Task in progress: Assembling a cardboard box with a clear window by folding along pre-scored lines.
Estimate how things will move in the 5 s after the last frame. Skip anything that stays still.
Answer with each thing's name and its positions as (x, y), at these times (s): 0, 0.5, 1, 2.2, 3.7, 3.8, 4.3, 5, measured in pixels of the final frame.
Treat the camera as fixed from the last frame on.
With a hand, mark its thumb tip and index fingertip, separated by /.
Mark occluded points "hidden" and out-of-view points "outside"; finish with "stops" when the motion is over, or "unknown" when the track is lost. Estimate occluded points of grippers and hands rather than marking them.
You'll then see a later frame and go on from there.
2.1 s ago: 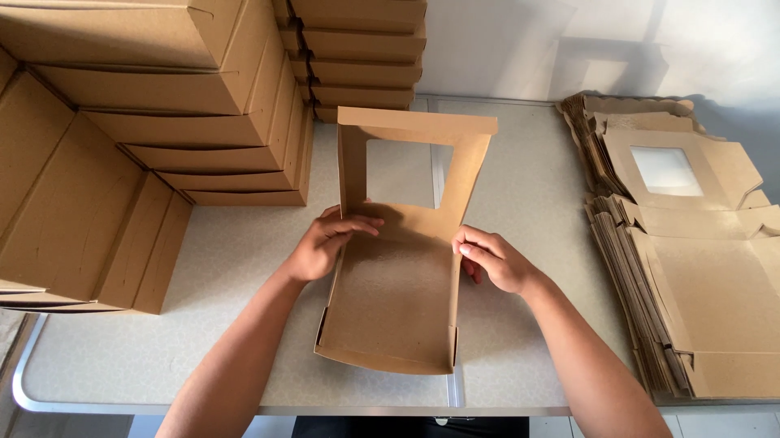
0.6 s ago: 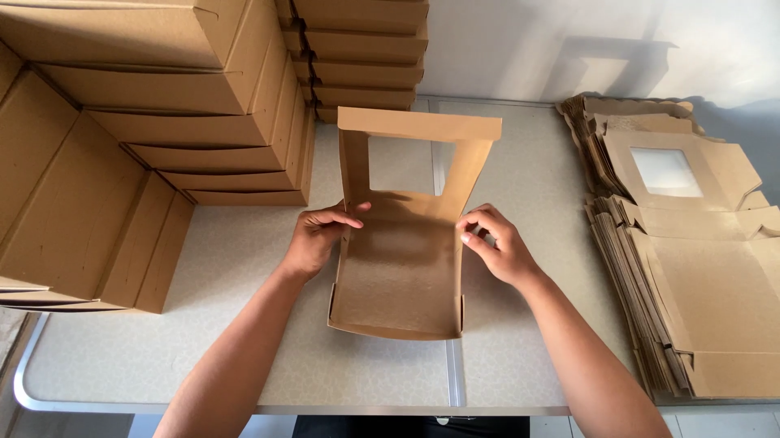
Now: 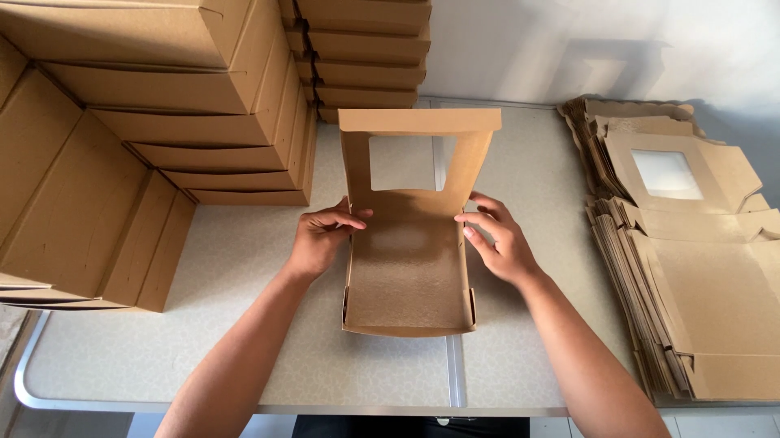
brown cardboard box with clear window: (409, 221) (409, 222) (410, 240) (412, 241) (419, 255) (420, 255) (429, 255) (399, 255)
left hand: (360, 227)/(363, 227) (353, 218)/(328, 209) (357, 221)/(347, 186) (349, 216)/(353, 178) (364, 243)/(358, 202) (366, 245)/(362, 202) (381, 245)/(374, 205) (351, 221)/(342, 190)
right hand: (468, 229)/(459, 219) (476, 220)/(480, 200) (463, 229)/(480, 196) (466, 234)/(473, 195) (447, 249)/(470, 203) (448, 251)/(468, 204) (466, 230)/(479, 202) (469, 244)/(472, 203)

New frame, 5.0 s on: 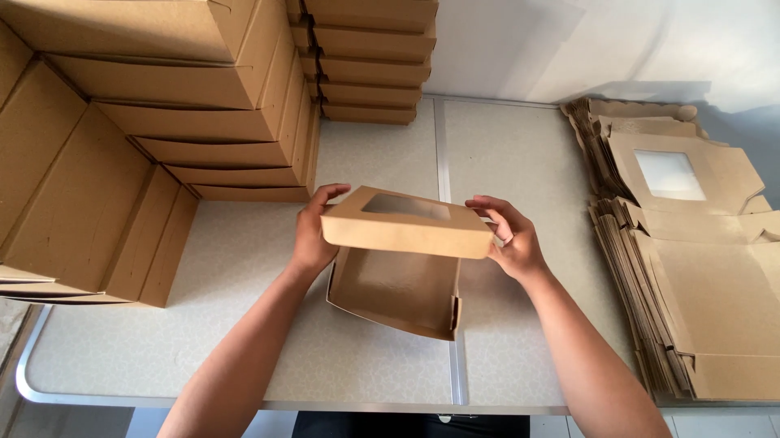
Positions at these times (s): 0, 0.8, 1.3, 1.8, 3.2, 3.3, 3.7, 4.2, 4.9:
brown cardboard box with clear window: (402, 253) (401, 229) (404, 226) (394, 247) stops
left hand: (355, 219)/(346, 188) (353, 215)/(342, 184) (358, 219)/(342, 181) (354, 230)/(345, 169) (350, 218)/(325, 173) (352, 217)/(327, 173) (367, 228)/(344, 174) (349, 226)/(345, 182) (355, 221)/(354, 210)
right hand: (472, 242)/(476, 202) (453, 242)/(466, 203) (452, 242)/(469, 196) (452, 244)/(463, 204) (456, 240)/(463, 205) (455, 240)/(463, 205) (451, 242)/(458, 205) (451, 241)/(460, 206) (482, 221)/(471, 210)

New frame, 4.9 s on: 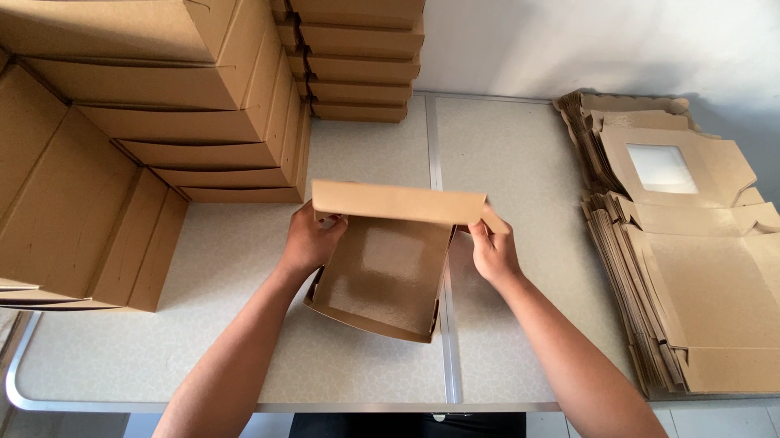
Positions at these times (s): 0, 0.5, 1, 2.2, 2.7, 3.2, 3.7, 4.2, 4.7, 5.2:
brown cardboard box with clear window: (390, 247) (396, 243) (388, 251) (402, 237) (398, 240) (382, 254) (372, 258) (376, 237) (384, 234) (395, 228)
left hand: (346, 221)/(345, 209) (346, 219)/(344, 218) (338, 218)/(340, 215) (353, 226)/(359, 206) (352, 224)/(352, 214) (348, 219)/(342, 207) (348, 228)/(342, 184) (332, 220)/(324, 175) (341, 223)/(324, 180) (334, 231)/(335, 173)
right hand: (474, 218)/(463, 207) (469, 209)/(467, 200) (452, 233)/(458, 219) (463, 221)/(466, 232) (457, 227)/(460, 234) (443, 237)/(441, 223) (445, 251)/(444, 220) (443, 260)/(458, 207) (402, 299)/(402, 284) (476, 240)/(492, 223)

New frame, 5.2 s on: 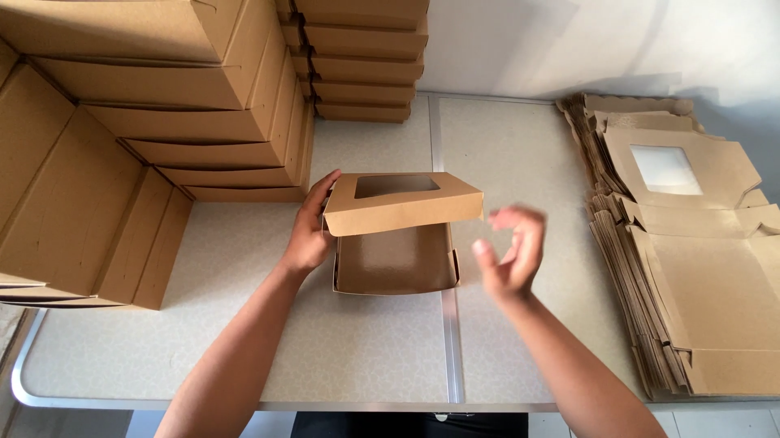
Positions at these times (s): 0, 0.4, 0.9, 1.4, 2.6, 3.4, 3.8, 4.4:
brown cardboard box with clear window: (399, 227) (399, 231) (403, 233) (413, 230) (436, 227) (437, 228) (436, 228) (429, 221)
left hand: (337, 230)/(339, 173) (339, 225)/(344, 174) (346, 228)/(350, 177) (354, 234)/(347, 177) (374, 245)/(358, 187) (389, 246)/(378, 196) (401, 263)/(378, 206) (377, 238)/(370, 195)
right hand: (480, 240)/(496, 224) (472, 234)/(472, 187) (474, 243)/(461, 199) (481, 231)/(465, 194) (507, 210)/(482, 183) (520, 205)/(490, 181) (515, 206)/(486, 182) (501, 209)/(480, 184)

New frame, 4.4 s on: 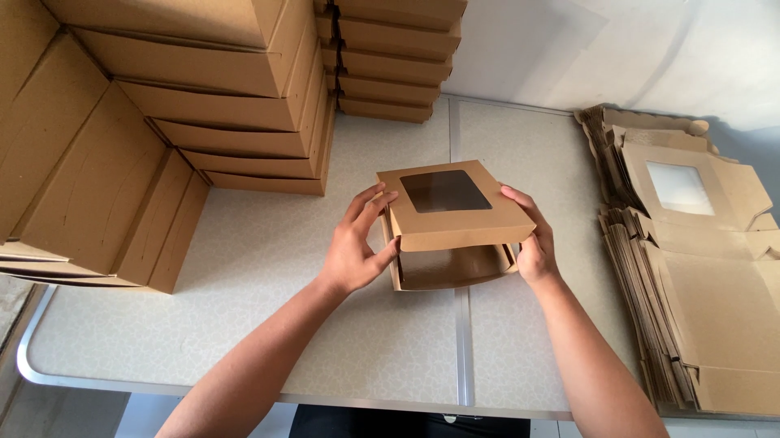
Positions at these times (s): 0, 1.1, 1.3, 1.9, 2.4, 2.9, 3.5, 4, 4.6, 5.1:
brown cardboard box with clear window: (452, 223) (416, 210) (416, 206) (432, 204) (436, 201) (440, 202) (446, 206) (443, 206) (414, 186) (434, 187)
left hand: (401, 236)/(397, 193) (354, 214)/(371, 172) (356, 216)/(372, 171) (368, 223)/(380, 178) (384, 257)/(391, 192) (391, 255)/(397, 194) (421, 276)/(409, 197) (417, 266)/(403, 197) (353, 205)/(352, 162) (382, 218)/(377, 179)
right hand: (524, 215)/(504, 189) (461, 276)/(469, 210) (461, 260)/(467, 209) (463, 262)/(473, 205) (469, 260)/(477, 204) (463, 259)/(474, 206) (489, 243)/(483, 206) (480, 249)/(479, 206) (453, 269)/(461, 214) (447, 262)/(465, 206)

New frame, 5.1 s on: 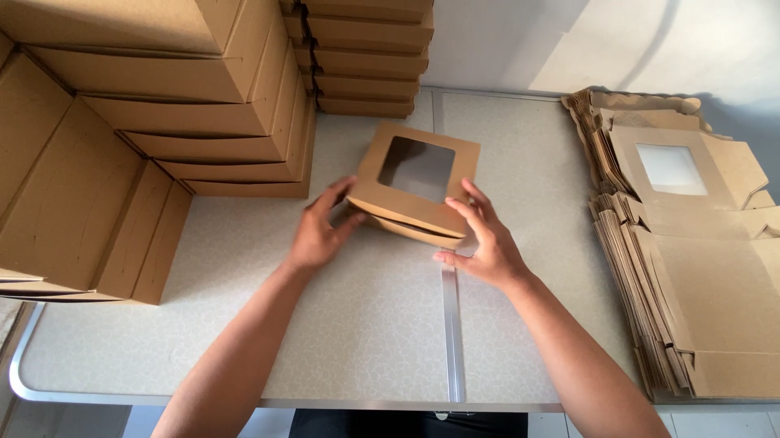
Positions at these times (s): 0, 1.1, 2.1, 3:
brown cardboard box with clear window: (414, 184) (438, 189) (433, 197) (417, 188)
left hand: (365, 218)/(356, 179) (407, 264)/(422, 232) (402, 272)/(394, 226) (371, 222)/(383, 207)
right hand: (433, 259)/(447, 202) (421, 252)/(429, 222) (423, 258)/(421, 234) (470, 220)/(471, 189)

